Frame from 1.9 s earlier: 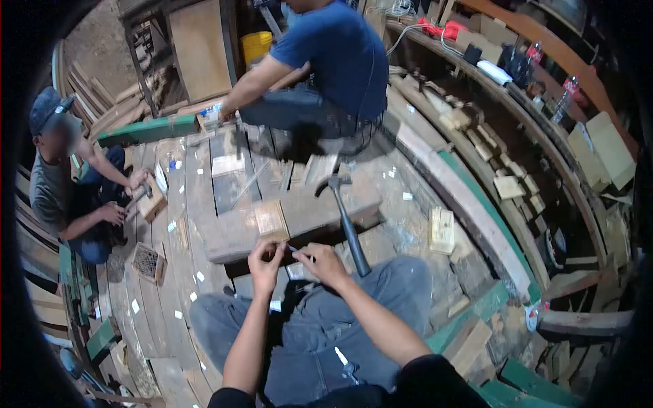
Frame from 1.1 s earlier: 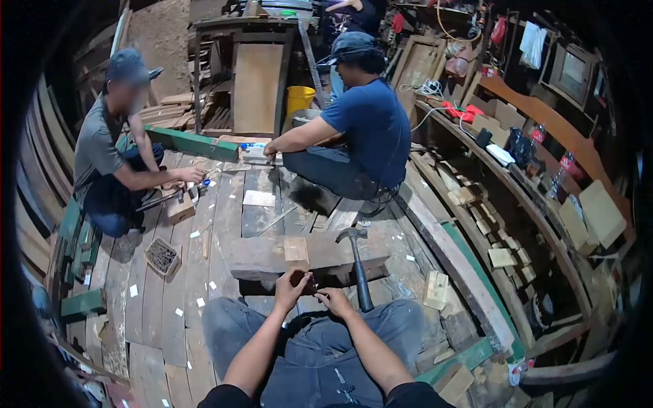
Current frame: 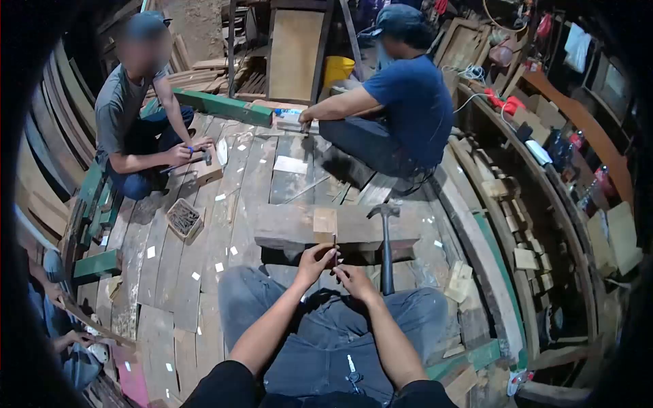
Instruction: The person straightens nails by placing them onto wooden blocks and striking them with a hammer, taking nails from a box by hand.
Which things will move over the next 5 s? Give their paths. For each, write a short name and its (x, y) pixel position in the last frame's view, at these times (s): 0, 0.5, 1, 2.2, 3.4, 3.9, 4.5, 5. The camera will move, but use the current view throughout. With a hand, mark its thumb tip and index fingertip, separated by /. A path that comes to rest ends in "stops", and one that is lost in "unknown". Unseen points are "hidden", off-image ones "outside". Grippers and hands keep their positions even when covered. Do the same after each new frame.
bent metal nail: (337, 260) (353, 245) (352, 248) (348, 253) (341, 260) (361, 282) (360, 262) (359, 227)
left hand: (334, 251)/(337, 248) (346, 250)/(347, 250) (347, 253)/(346, 251) (344, 254)/(344, 252) (340, 255)/(338, 259) (358, 287)/(360, 281) (353, 267)/(351, 253) (336, 248)/(344, 212)
right hand: (336, 270)/(336, 272) (363, 245)/(362, 244) (360, 244)/(360, 243) (351, 252)/(352, 249) (379, 263)/(380, 260) (364, 290)/(367, 284) (371, 262)/(374, 255) (372, 228)/(374, 225)

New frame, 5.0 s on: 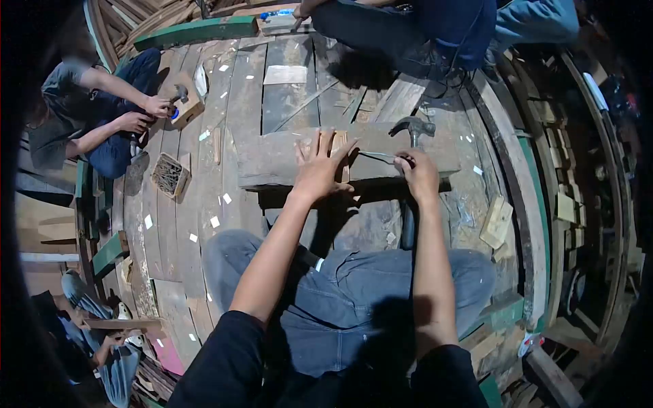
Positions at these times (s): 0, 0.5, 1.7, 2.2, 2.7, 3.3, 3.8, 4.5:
claw hammer with dark handle: (412, 173) (412, 173) (412, 173) (412, 173) (417, 171) (395, 205) (400, 196) (416, 188)
small light wooden block: (337, 156) (338, 160) (341, 164) (343, 164) stops
bent metal nail: (380, 156) (366, 157) stops
left hand: (348, 190)/(356, 140) (342, 187)/(350, 143) (349, 136)/(341, 123) (350, 136)/(341, 122) (345, 133)/(339, 127) (343, 133)/(337, 131) stops
right hand: (398, 160)/(400, 156) (382, 155)/(384, 150) (375, 160)/(378, 155) (376, 159)/(379, 153) (407, 177)/(419, 170) (381, 218)/(385, 218) (380, 210)/(386, 205) (409, 197)/(421, 182)

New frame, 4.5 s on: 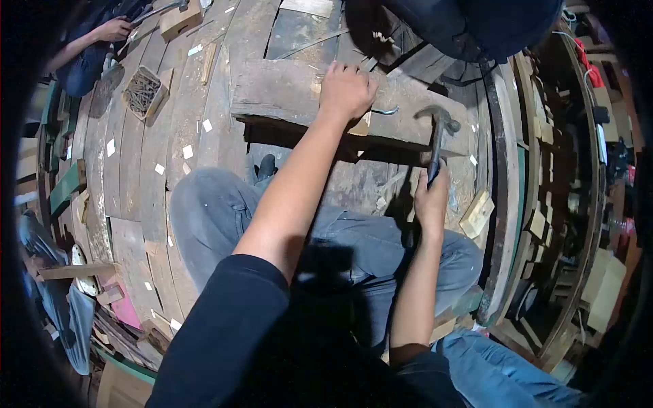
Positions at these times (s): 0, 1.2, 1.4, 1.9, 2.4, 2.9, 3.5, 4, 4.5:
claw hammer with dark handle: (434, 163) (445, 160) (445, 160) (437, 163) (456, 161) (471, 165) (441, 153) (433, 153) (433, 153)
left hand: (372, 80)/(361, 77) (378, 87)/(368, 69) (379, 87)/(369, 69) (374, 79)/(364, 71) (372, 80)/(361, 77) (373, 76)/(362, 73) (376, 81)/(361, 71) (379, 83)/(364, 70) (375, 94)/(365, 70)
right hand: (425, 170)/(440, 158) (396, 113)/(397, 108) (407, 114)/(412, 106) (424, 163)/(428, 160) (440, 178)/(431, 182) (454, 186)/(443, 188) (435, 161)/(441, 153) (395, 128)/(399, 119) (396, 122)/(398, 115)

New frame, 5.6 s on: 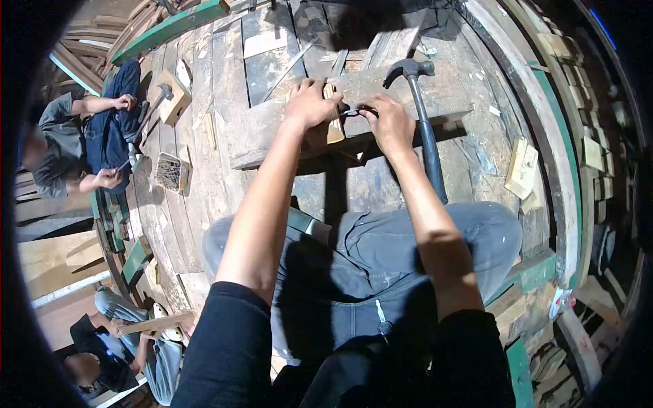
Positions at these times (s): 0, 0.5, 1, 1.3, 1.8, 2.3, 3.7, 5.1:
claw hammer with dark handle: (424, 128) (424, 128) (391, 161) (397, 132) (415, 135) (430, 141) (427, 149) (416, 133)
small light wooden block: (332, 118) (335, 124) (342, 124) (343, 127) (342, 126) (322, 110) (239, 136) (239, 136)
bent metal nail: (352, 112) (352, 111) (352, 111) (352, 111) (352, 111) (352, 111) (370, 153) (287, 126)
left hand: (338, 94)/(321, 79) (327, 85)/(320, 81) (320, 84)/(317, 88) (320, 86)/(318, 91) (321, 86)/(318, 89) (328, 91)/(320, 74) (356, 168)/(358, 153) (273, 127)/(289, 151)
right hand: (364, 113)/(362, 105) (412, 153)/(435, 124) (393, 197)/(394, 200) (384, 182)/(389, 176) (400, 181)/(406, 170) (421, 153)/(413, 158) (411, 158)/(413, 157) (415, 161)/(430, 150)

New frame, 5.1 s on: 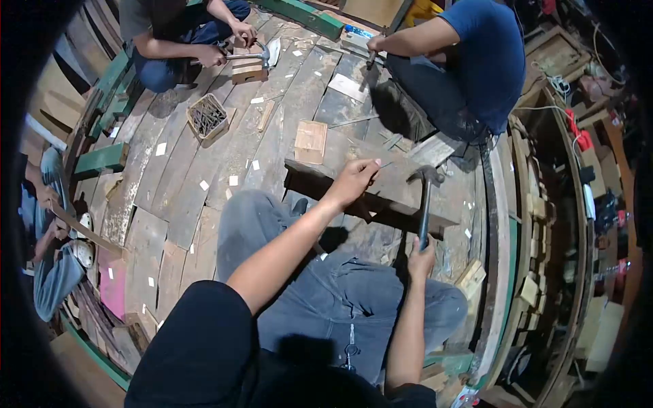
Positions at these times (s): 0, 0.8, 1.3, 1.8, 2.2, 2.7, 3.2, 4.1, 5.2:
claw hammer with dark handle: (423, 219) (393, 208) (393, 208) (405, 211) (411, 210) (415, 208) (419, 218) (418, 213) (423, 213)
bent metal nail: (384, 166) hidden hidden hidden hidden hidden hidden hidden (195, 158)
left hand: (380, 161)/(373, 181) (319, 107)/(332, 142) (265, 362)/(291, 362) outside outside outside/(329, 406) outside (210, 154)/(213, 156) (182, 137)/(180, 137)
right hand: (416, 237)/(426, 234) (361, 178)/(353, 187) (245, 129)/(259, 110) (407, 215)/(402, 207) (415, 211)/(410, 207) (406, 212)/(417, 208) (404, 231)/(414, 229) (404, 229)/(417, 221) (412, 227)/(419, 225)

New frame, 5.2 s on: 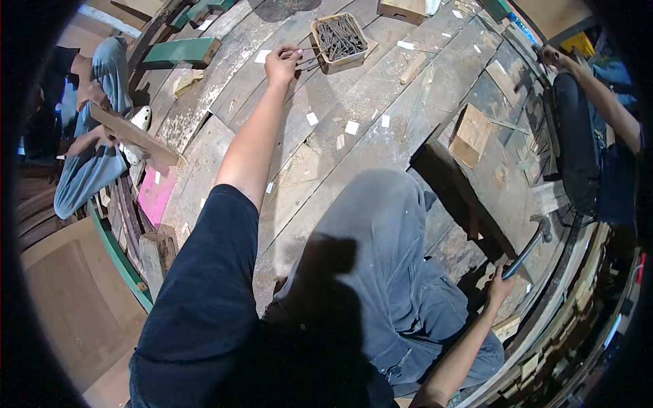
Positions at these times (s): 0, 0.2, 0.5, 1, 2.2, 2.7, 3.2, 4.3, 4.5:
claw hammer with dark handle: (518, 260) (517, 261) (520, 262) (548, 318) (536, 280) (537, 281) (534, 279) (536, 286) (538, 286)
rusty metal nail: (303, 49) (303, 41) (393, 54) (522, 226) (520, 220) stops
left hand: (301, 52)/(298, 50) (296, 43)/(295, 41) (385, 53)/(384, 51) (519, 222)/(522, 215) (516, 215)/(516, 208) (517, 215)/(517, 209) (514, 214)/(515, 206) (515, 209)/(518, 202) (520, 209)/(525, 201)
right hand: (501, 265)/(506, 266) (500, 265)/(507, 264) (499, 265)/(515, 265) (532, 292)/(530, 283) (511, 291)/(505, 278) (508, 290)/(508, 275) (503, 289)/(506, 275) (513, 291)/(508, 278) (516, 291)/(512, 278)

